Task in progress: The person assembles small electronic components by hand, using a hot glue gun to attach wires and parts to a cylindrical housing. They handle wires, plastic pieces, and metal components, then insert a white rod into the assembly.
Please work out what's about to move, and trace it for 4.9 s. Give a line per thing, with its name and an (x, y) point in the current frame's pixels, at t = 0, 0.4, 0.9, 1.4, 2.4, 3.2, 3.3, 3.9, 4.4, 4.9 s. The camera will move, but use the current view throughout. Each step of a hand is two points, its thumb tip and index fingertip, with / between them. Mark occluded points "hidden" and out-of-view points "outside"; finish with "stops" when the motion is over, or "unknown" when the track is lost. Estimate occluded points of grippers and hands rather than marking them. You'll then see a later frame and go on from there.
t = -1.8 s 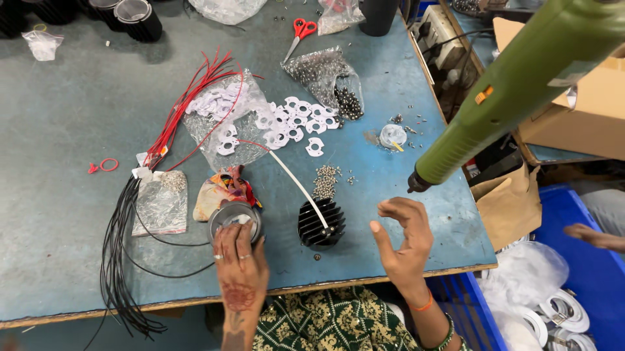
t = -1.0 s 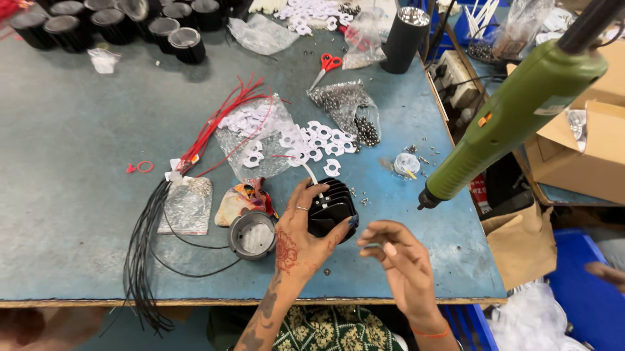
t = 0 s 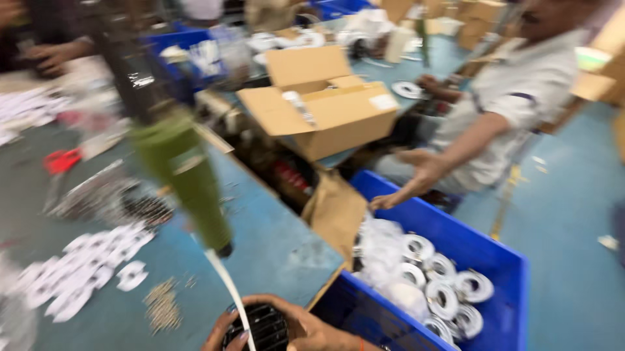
black finned housing with white-sleeved wire: (258, 329) (332, 246) (371, 193) hidden hidden hidden hidden hidden hidden hidden
black cylindrical housing with silver interior: hidden hidden hidden outside outside (219, 322) (218, 323) (212, 325) outside outside
green hanging electric screwdriver: (186, 180) (186, 180) (186, 180) (186, 180) (165, 231) (202, 214) (206, 213) (253, 221) (276, 209) (274, 195)
left hand: (248, 325)/(240, 303) (286, 313)/(261, 285) (189, 323)/(157, 309) outside (199, 325)/(160, 298) (242, 327)/(198, 298) (243, 331)/(192, 302) (249, 332)/(196, 300) outside/(170, 329) outside/(160, 340)
right hand: (289, 345)/(254, 296) (330, 269)/(342, 234) (373, 209)/(364, 198) (291, 219)/(298, 183) (165, 277)/(174, 210) (196, 248)/(188, 198) (202, 244)/(184, 199) (244, 258)/(208, 236) (301, 219)/(227, 223) (279, 229)/(209, 216)

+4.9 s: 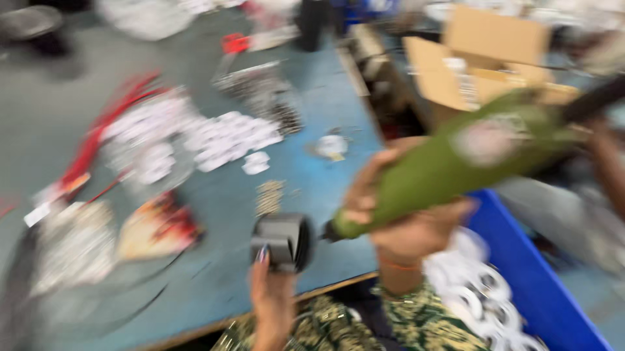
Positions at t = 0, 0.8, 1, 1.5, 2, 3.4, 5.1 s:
black cylindrical housing with silver interior: (282, 243) (285, 242) (285, 244) (283, 245) (286, 241) (302, 244) hidden
green hanging electric screwdriver: (449, 164) (394, 163) (390, 160) (380, 155) (401, 143) (408, 114) (408, 114)
left hand: (266, 255)/(269, 228) (297, 253)/(282, 212) (299, 253)/(283, 212) (297, 249)/(283, 208) (296, 246)/(279, 205) (207, 257)/(201, 239) outside
right hand: (474, 204)/(398, 155) (431, 190)/(362, 148) (423, 189)/(361, 146) (399, 194)/(374, 135) (421, 181)/(409, 125) (305, 232)/(313, 214) unknown

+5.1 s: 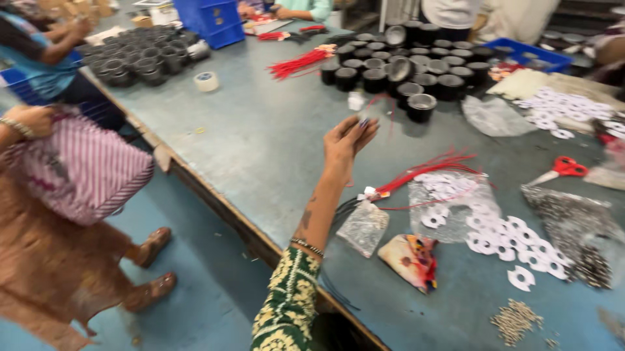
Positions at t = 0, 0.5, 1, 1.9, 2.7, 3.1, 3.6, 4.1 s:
LED chip with red and black wires: (365, 117) (357, 161) (353, 116) (399, 280) (407, 289) (477, 328) (457, 306) (464, 327)
white plastic chip holder ring: (520, 279) (520, 279) (520, 279) (614, 315) outside (504, 341) (454, 303) (462, 325)
left hand: (359, 125)/(362, 117) (349, 169)/(357, 160) (295, 199)/(298, 187) (390, 290)/(398, 289) (399, 299)/(406, 297) (459, 333)/(464, 327) (442, 314)/(449, 311) (446, 331)/(442, 302)

